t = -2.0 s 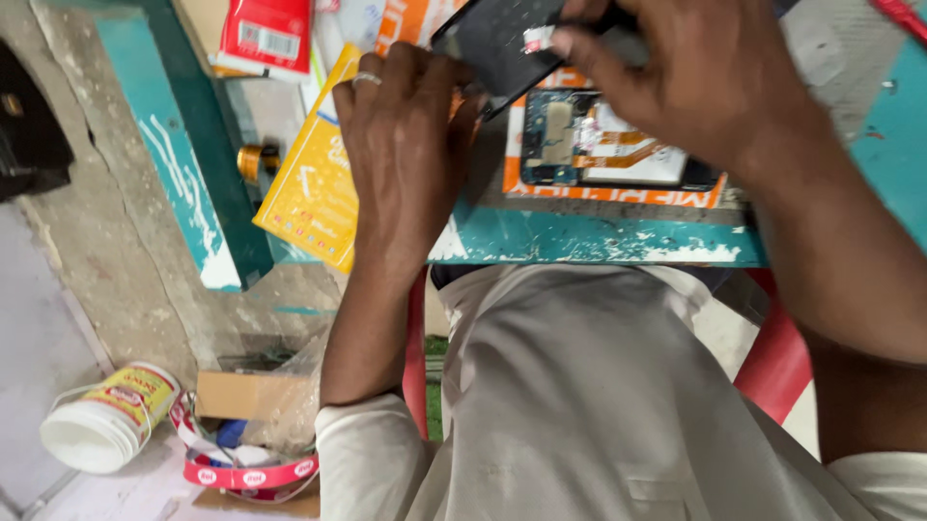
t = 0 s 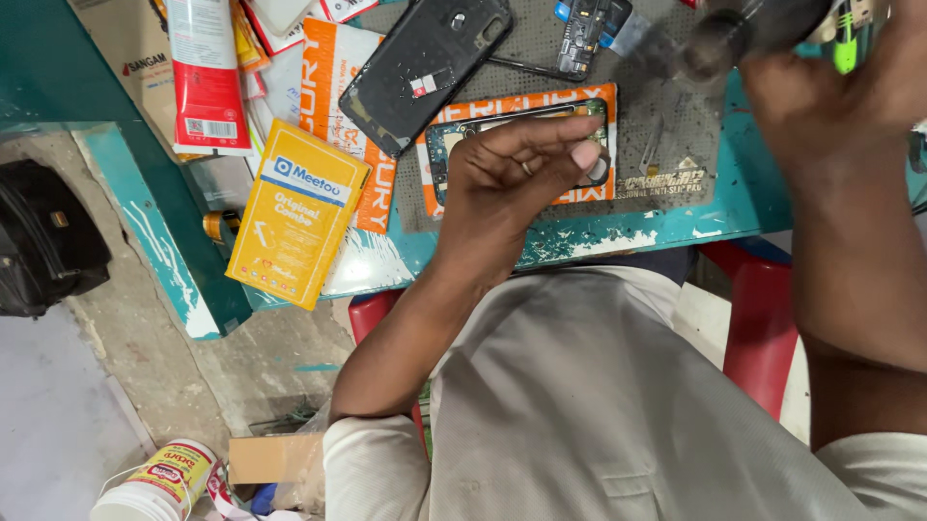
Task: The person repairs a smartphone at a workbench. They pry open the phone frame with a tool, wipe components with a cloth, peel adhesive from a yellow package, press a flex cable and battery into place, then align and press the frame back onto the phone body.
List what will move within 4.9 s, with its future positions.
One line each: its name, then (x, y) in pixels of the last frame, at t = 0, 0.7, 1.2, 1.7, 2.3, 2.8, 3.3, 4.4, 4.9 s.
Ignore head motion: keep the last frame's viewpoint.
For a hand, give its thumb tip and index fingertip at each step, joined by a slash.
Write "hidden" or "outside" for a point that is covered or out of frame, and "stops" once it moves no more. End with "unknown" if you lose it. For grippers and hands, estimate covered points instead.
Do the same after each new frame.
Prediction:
dark bottle of cleaner: (768, 22) (735, 57) hidden hidden hidden hidden hidden hidden hidden
green-handled brush: (844, 43) (844, 43) (844, 43) (864, 96) (656, 210) (664, 198) (842, 60) hidden hidden
small black sensor with flex cable: (597, 159) (604, 160) (577, 178) (548, 212) (564, 194) (567, 192) (548, 248) (537, 257) (540, 257)
left hand: (582, 159)/(585, 131) (592, 156)/(596, 132) (558, 188)/(562, 167) (537, 205)/(507, 165) (558, 191)/(526, 144) (562, 188)/(531, 145) (540, 256)/(502, 216) (532, 271)/(530, 253) (522, 265)/(526, 252)
right hand: (771, 38)/outside (795, 89)/(747, 58) unknown

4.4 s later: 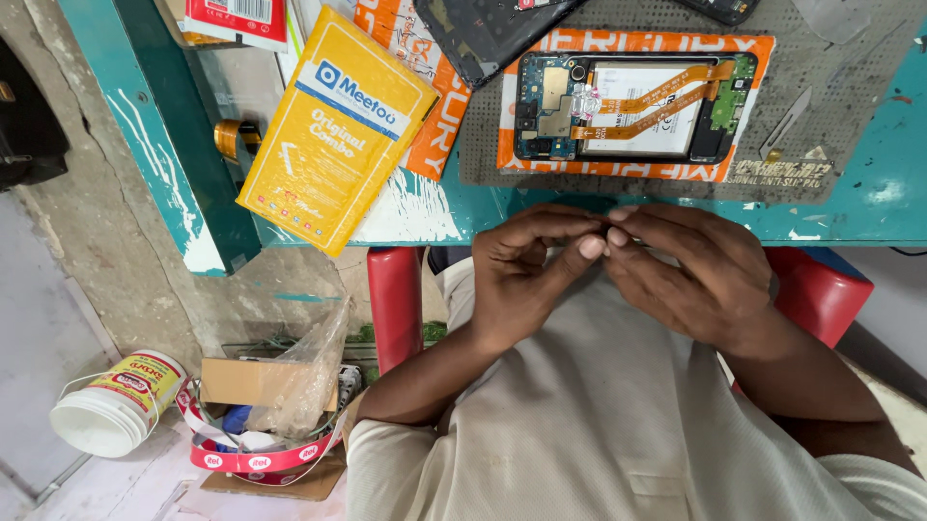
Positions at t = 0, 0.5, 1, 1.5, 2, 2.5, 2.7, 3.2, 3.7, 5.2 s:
small black sensor with flex cable: (605, 232) (608, 232) (607, 234) (598, 201) (570, 111) (570, 109) (569, 110) (571, 111) hidden (599, 188)
left hand: (593, 246)/(595, 225) (581, 236)/(588, 222) (589, 241)/(591, 234) (578, 218)/(582, 200) (578, 178)/(562, 142) (579, 176)/(563, 134) (580, 176)/(562, 134) (578, 175)/(560, 133) (589, 234)/(588, 212) (585, 214)/(585, 195)
right hand: (611, 244)/(613, 233) (623, 243)/(638, 219) (611, 251)/(624, 235) (609, 200)/(619, 181) (583, 114)/(575, 97) (591, 123)/(586, 103) (592, 126)/(587, 109) (594, 120)/(594, 103) (656, 196)/(665, 188) (615, 202)/(621, 177)

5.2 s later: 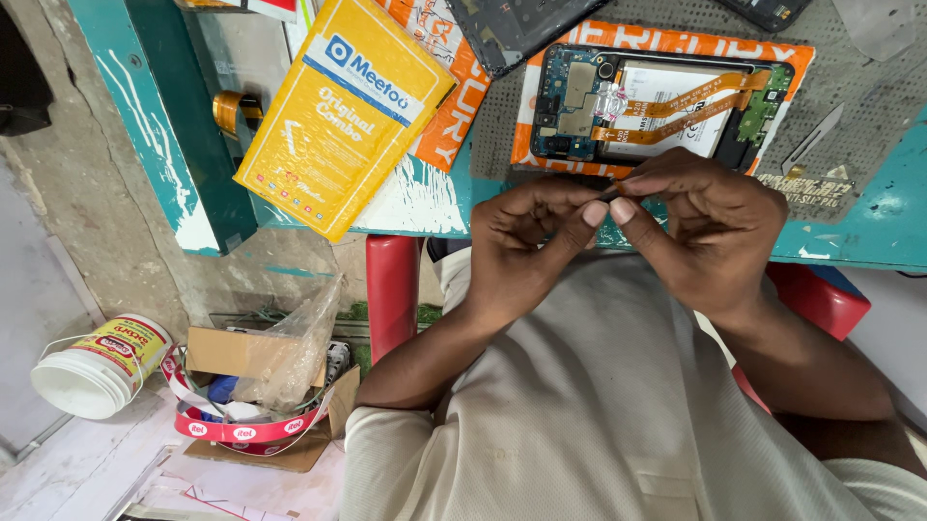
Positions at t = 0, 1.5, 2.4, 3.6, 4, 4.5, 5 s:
small black sensor with flex cable: (610, 191) (574, 60) (601, 110) (589, 95) (587, 92) (584, 95) (575, 96)
left hand: (594, 216)/(595, 197) (571, 157)/(550, 101) (575, 121)/(565, 87) (561, 164)/(550, 99) (558, 161)/(547, 96) stops
right hand: (625, 206)/(635, 182) (602, 59)/(600, 41) (620, 117)/(636, 86) (602, 117)/(589, 100) (605, 116)/(588, 94) (601, 119)/(587, 95) (589, 123)/(574, 82)

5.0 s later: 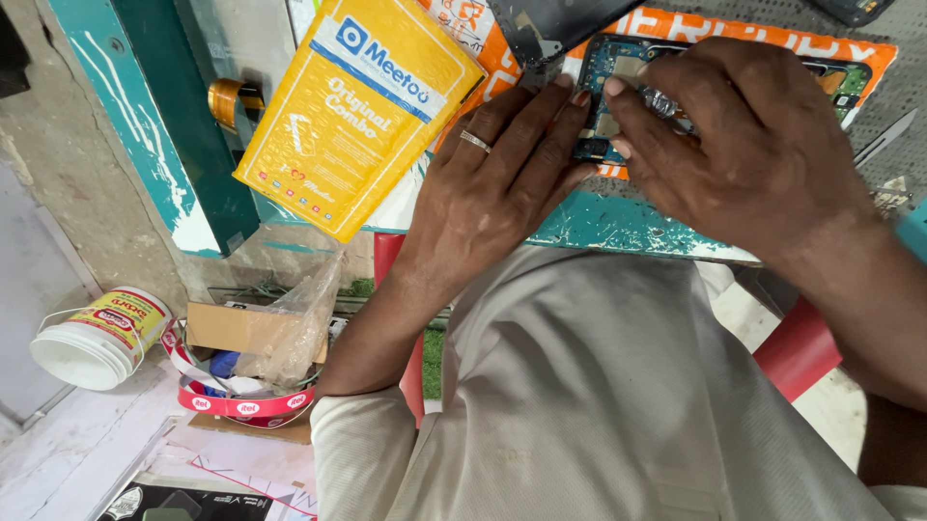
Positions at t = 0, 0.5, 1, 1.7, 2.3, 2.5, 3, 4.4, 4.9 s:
yellow Meetoo package: (359, 107) (359, 107) (359, 107) (359, 107) (359, 107) (359, 107) (359, 107) (306, 145) (302, 146)
black phone back cover: (558, 20) (558, 20) (558, 20) (558, 20) (558, 20) (558, 20) (558, 20) outside outside
small black sensor with flex cable: (620, 98) (623, 106) (627, 114) (626, 112) (630, 119) stops
black phone mid-frame: (855, 10) (855, 10) hidden hidden hidden hidden hidden outside (901, 31)
left hand: (586, 164)/(577, 94) (581, 165)/(571, 99) (585, 165)/(579, 94) (582, 168)/(589, 87) (580, 169)/(587, 89) (578, 169)/(588, 89) (578, 171)/(588, 88) (498, 57)/outside (477, 48)/outside
right hand: (632, 129)/(620, 83) (645, 109)/(659, 110) (667, 129)/(658, 92) (639, 183)/(639, 116) (734, 198)/(731, 134) (741, 224)/(744, 155) (722, 241)/(738, 159) (802, 19)/outside (847, 113)/outside

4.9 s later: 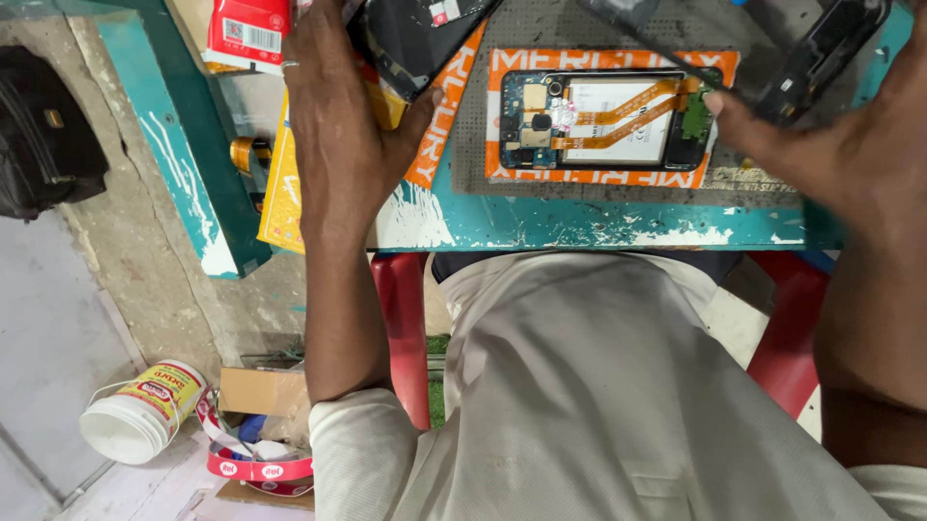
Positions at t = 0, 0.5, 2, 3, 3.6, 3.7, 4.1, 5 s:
yellow Meetoo package: (294, 166) (341, 161) stops
black phone back cover: (426, 32) (414, 71) stops
black phone mid-frame: (739, 36) (682, 71) (400, 130) (389, 140) (373, 155) (379, 153) (376, 156) (646, 141)
left hand: (427, 92)/outside (572, 59)/(561, 15) (306, 147)/(277, 114) (302, 172)/(270, 142) (290, 189)/(260, 164) (292, 189)/(264, 165) (290, 189)/(263, 165) (542, 166)/(502, 109)
right hand: (733, 105)/(853, 14) (739, 183)/(868, 29) (696, 158)/(705, 102) (744, 138)/(745, 115) (664, 183)/(650, 123) (633, 188)/(618, 131) (586, 186)/(578, 149) (814, 166)/(671, 137)

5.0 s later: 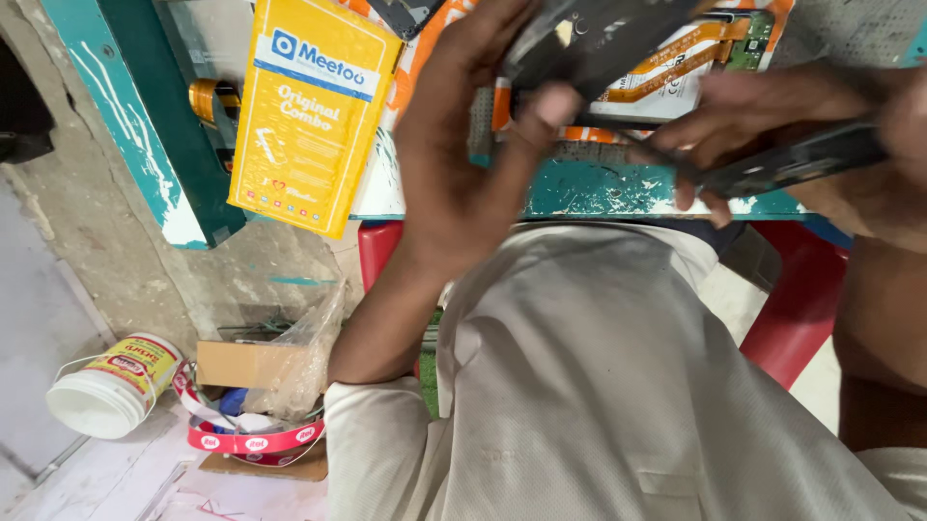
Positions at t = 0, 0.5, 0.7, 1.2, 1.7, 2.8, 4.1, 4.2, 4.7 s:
black phone mid-frame: (688, 87) (851, 93) (847, 88) (855, 99) (863, 95) (789, 62) (789, 62) (789, 62) (853, 83)
left hand: (561, 115)/(517, 42) (594, 182)/(556, 97) (592, 182)/(544, 124) (610, 187)/(560, 69) (636, 171)/(568, 57) (704, 193)/(671, 38) (685, 235)/(666, 42) (686, 234)/(665, 39) (655, 226)/(582, 53)
right hand: (899, 117)/(708, 87) (896, 124)/(799, 87) (886, 126)/(782, 99) (872, 137)/(798, 94) (877, 136)/(801, 93) (796, 150)/(921, 58) (751, 136)/(754, 57) (753, 133)/(750, 55) (795, 134)/(866, 75)

